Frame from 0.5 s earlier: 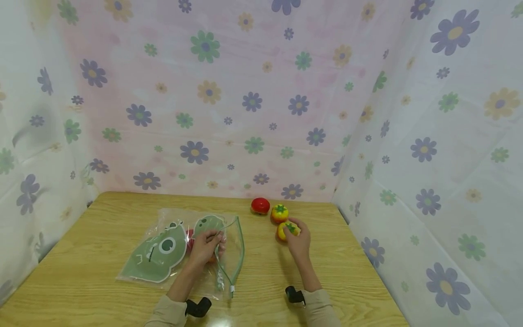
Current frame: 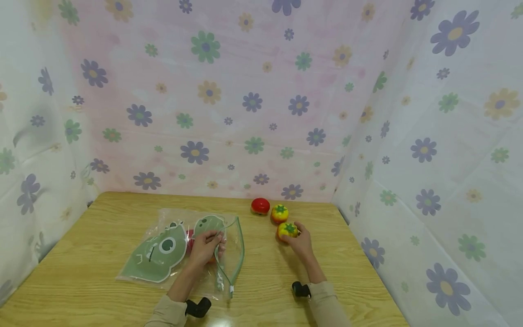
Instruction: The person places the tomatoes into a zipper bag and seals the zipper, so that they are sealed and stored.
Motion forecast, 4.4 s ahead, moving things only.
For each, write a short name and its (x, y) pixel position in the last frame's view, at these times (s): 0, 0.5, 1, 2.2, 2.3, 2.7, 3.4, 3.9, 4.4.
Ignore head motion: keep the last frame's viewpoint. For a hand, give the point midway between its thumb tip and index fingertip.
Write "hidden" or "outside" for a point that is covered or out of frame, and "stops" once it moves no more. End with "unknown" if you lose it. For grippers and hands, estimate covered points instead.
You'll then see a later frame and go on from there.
yellow-red tomato with green stem: (288, 233) (287, 233) (287, 233) (284, 230) (284, 229) (283, 226) (267, 234) (258, 238) (247, 249)
right hand: (294, 229) (292, 232) (293, 233) (288, 229) (288, 227) (287, 224) (272, 234) (263, 238) (253, 248)

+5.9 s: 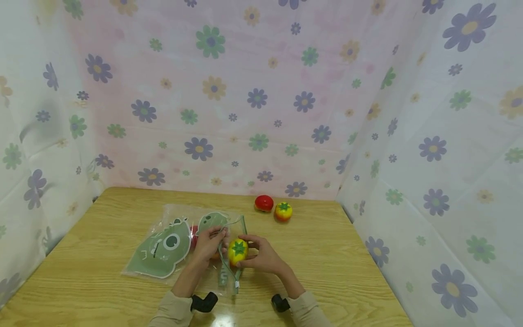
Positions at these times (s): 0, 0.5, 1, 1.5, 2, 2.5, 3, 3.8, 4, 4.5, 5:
yellow-red tomato with green stem: (238, 252) (238, 251) (236, 250) (231, 250) (227, 250) (223, 251) (220, 253) (217, 256) stops
right hand: (242, 251) (242, 251) (237, 250) (233, 249) (232, 248) (230, 246) (230, 245) (243, 240) (248, 238) (263, 232) (275, 230)

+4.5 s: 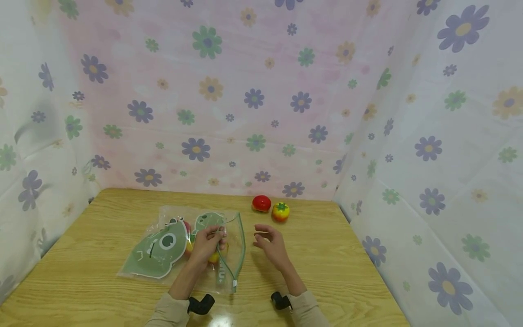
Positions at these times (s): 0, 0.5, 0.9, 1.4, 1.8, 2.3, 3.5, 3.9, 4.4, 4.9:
yellow-red tomato with green stem: (280, 212) (280, 212) (280, 212) (280, 212) (281, 212) (282, 211) (280, 210) (279, 211) (277, 217) (276, 222)
right hand: (260, 232) (272, 230) (288, 224) (292, 218) (292, 213) (290, 210) (285, 208) (284, 210) (281, 215) (280, 221)

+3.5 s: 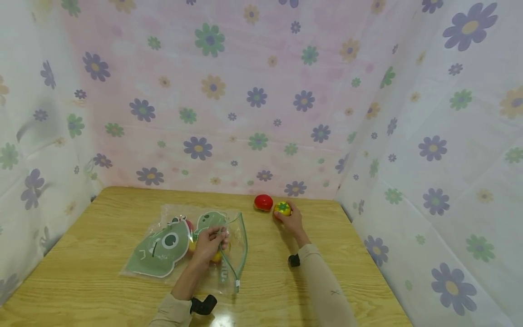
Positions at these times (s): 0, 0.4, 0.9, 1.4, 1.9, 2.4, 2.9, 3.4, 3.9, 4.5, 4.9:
yellow-red tomato with green stem: (283, 210) (282, 211) (280, 216) (279, 222) (273, 230) (265, 237) (257, 240) (251, 243) (243, 251) stops
right hand: (287, 207) (286, 209) (283, 215) (282, 220) (275, 227) (268, 234) (260, 238) (255, 241) (247, 247) (246, 253) (245, 253)

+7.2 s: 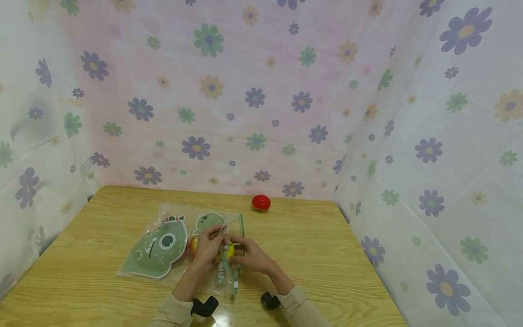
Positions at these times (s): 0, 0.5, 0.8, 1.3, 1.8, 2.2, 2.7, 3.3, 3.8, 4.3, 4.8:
yellow-red tomato with green stem: (226, 251) (222, 252) (220, 252) (219, 254) (214, 260) stops
right hand: (229, 248) (228, 247) (227, 247) (229, 246) (245, 242) (253, 233) (259, 225) (270, 207) (271, 203) stops

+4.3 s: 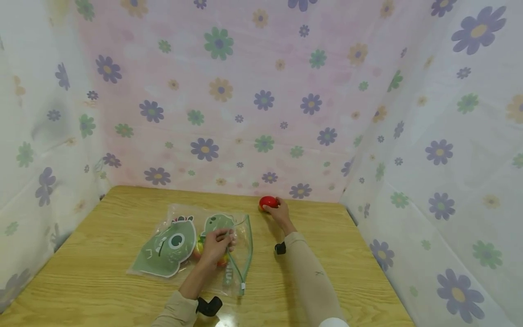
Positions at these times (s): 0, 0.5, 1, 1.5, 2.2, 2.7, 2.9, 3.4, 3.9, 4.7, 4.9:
red tomato: (269, 203) (268, 203) (266, 203) (267, 201) (266, 212) (262, 217) (259, 221) (252, 235) (248, 252) stops
right hand: (276, 202) (275, 203) (272, 202) (273, 200) (270, 212) (267, 218) (266, 222) (258, 236) (253, 252) (248, 258) (246, 255)

